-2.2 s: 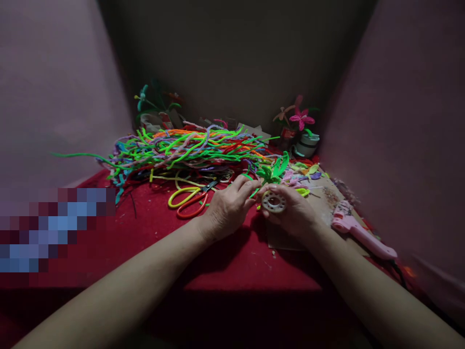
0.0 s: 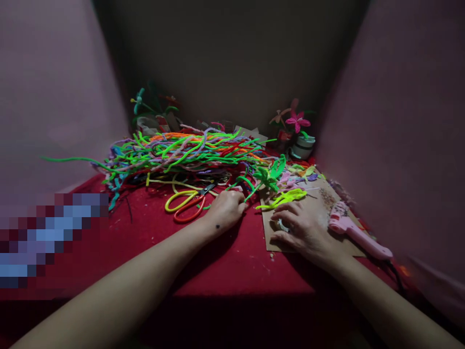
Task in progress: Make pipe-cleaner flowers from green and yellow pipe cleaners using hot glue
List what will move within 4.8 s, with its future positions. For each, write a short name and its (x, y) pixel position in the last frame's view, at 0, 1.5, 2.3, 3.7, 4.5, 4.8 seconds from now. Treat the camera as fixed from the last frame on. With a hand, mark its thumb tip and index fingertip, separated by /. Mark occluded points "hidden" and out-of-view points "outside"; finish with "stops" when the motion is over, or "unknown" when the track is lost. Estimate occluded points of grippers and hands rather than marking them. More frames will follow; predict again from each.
green pipe-cleaner flower: (260, 178) (276, 178) (272, 179) (299, 138) (299, 147) (299, 152)
left hand: (248, 205)/(244, 211) (270, 220)/(263, 218) (268, 199)/(268, 195) (255, 209)/(261, 214) stops
right hand: (275, 233)/(272, 224) (262, 204)/(265, 207) (260, 211)/(259, 206) (304, 141)/(303, 143) unknown

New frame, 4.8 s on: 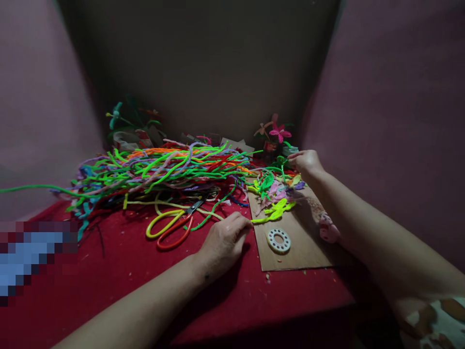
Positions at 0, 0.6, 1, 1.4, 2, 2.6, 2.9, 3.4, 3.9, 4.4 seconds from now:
wire stem with yellow stamens: hidden hidden hidden hidden hidden (199, 191) (208, 177) (219, 188) hidden hidden
bundle of multicolored pipe cleaners: (163, 170) (163, 170) (163, 170) (163, 170) (163, 170) (163, 170) (163, 170) (163, 170) (163, 170) (182, 155)
left hand: (244, 230)/(252, 233) (241, 220)/(244, 218) (229, 198)/(228, 194) (185, 197)/(188, 198) (187, 197)/(190, 197) (192, 191)/(190, 194) (205, 182)/(205, 185) (208, 192)/(208, 194) (178, 194)/(191, 191) (201, 185)/(206, 186)

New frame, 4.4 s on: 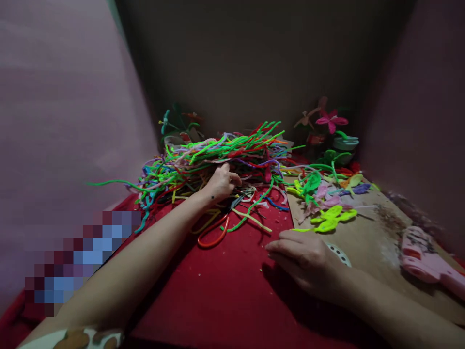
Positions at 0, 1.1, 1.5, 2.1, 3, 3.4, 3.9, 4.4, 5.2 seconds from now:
yellow and orange handled scissors: (217, 222) (217, 222) (217, 222) (217, 222) (217, 222) (218, 222) (219, 222) (236, 225) (243, 226)
wire stem with cream stamens: hidden hidden (242, 177) (256, 163) (285, 203) (286, 205) (285, 207) (283, 210) (284, 217)
bundle of multicolored pipe cleaners: (218, 153) (218, 153) (215, 153) (217, 165) stops
left hand: (237, 183)/(241, 184) (228, 183)/(230, 185) (236, 181)/(237, 182) (257, 181)/(253, 183) (295, 213)/(289, 225) (263, 208)/(262, 213) (212, 224)/(212, 221) (221, 231)/(234, 209) (228, 228)/(238, 213)
right hand: (274, 254)/(269, 257) (276, 254)/(270, 257) (276, 252)/(270, 255) (281, 236)/(272, 235) (292, 225)/(291, 234) (290, 224)/(286, 227) (291, 223)/(285, 219) (290, 227)/(284, 225) (297, 233)/(295, 236)

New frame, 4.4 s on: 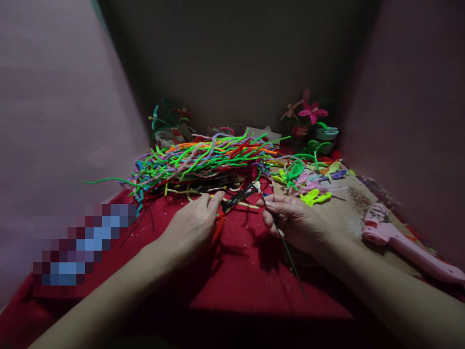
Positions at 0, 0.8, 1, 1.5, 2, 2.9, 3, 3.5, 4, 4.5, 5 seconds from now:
yellow and orange handled scissors: (222, 209) (228, 209) (228, 210) (227, 216) (222, 212) (224, 211) (224, 212) (224, 220) (226, 226) (228, 230) (226, 223)
wire stem with cream stamens: (260, 192) (260, 196) (260, 197) (258, 198) (259, 195) (257, 197) (257, 198) (257, 210) (261, 216) (261, 206) (259, 203)
left hand: (209, 215)/(220, 195) (215, 212)/(225, 199) (215, 213)/(225, 202) (213, 221)/(222, 216) (213, 218)/(220, 208) (213, 215)/(220, 200) (213, 215)/(220, 202) (210, 223)/(220, 217) (209, 230)/(219, 223) (212, 231)/(221, 225) (210, 229)/(217, 223)
right hand: (266, 206)/(261, 205) (269, 209)/(269, 212) (271, 209)/(271, 213) (268, 210)/(269, 214) (268, 207)/(259, 209) (270, 208)/(260, 211) (270, 209)/(261, 213) (272, 217)/(275, 224) (278, 220)/(270, 226) (277, 208)/(274, 215) (271, 210)/(269, 216)

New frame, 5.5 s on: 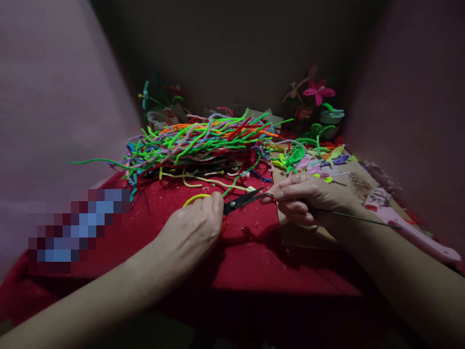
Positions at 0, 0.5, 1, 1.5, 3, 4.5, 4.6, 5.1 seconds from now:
yellow and orange handled scissors: (224, 208) (224, 212) (224, 214) (226, 218) (222, 209) (223, 208) (224, 209) (221, 204)
wire stem with cream stamens: (259, 192) (261, 197) (260, 196) (258, 191) (257, 178) (258, 178) stops
left hand: (206, 214)/(214, 207) (204, 217)/(213, 207) (202, 220)/(210, 219) (209, 225)/(216, 223) (207, 217)/(214, 209) (208, 218)/(216, 208) (209, 219)/(217, 207) (210, 217)/(216, 211)
right hand: (273, 197)/(272, 203) (279, 201)/(272, 206) (278, 199)/(271, 205) (271, 197)/(268, 200) (271, 192)/(265, 195) (263, 194)/(266, 198) stops

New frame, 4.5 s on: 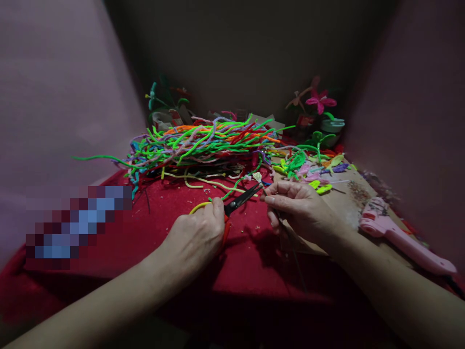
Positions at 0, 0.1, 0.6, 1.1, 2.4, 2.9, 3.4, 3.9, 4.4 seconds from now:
yellow and orange handled scissors: (225, 210) (225, 211) (222, 206) (225, 211) (213, 203) (194, 198) stops
wire stem with cream stamens: (261, 182) (261, 182) (261, 185) (262, 181) (264, 182) (270, 174) (263, 178) (258, 176) (259, 175)
left hand: (209, 219)/(217, 210) (210, 221)/(218, 209) (211, 218)/(217, 213) (211, 218)/(217, 212) (202, 211)/(207, 204) (198, 202)/(191, 201) (266, 188)/(267, 189) (268, 178)/(266, 187) (266, 179)/(269, 189)
right hand: (265, 198)/(268, 202) (265, 199)/(268, 202) (266, 199)/(265, 203) (271, 194)/(263, 198) (268, 195)/(267, 199) (269, 189)/(272, 195) (267, 191)/(266, 200) (262, 196)/(266, 204) (262, 191)/(259, 206)

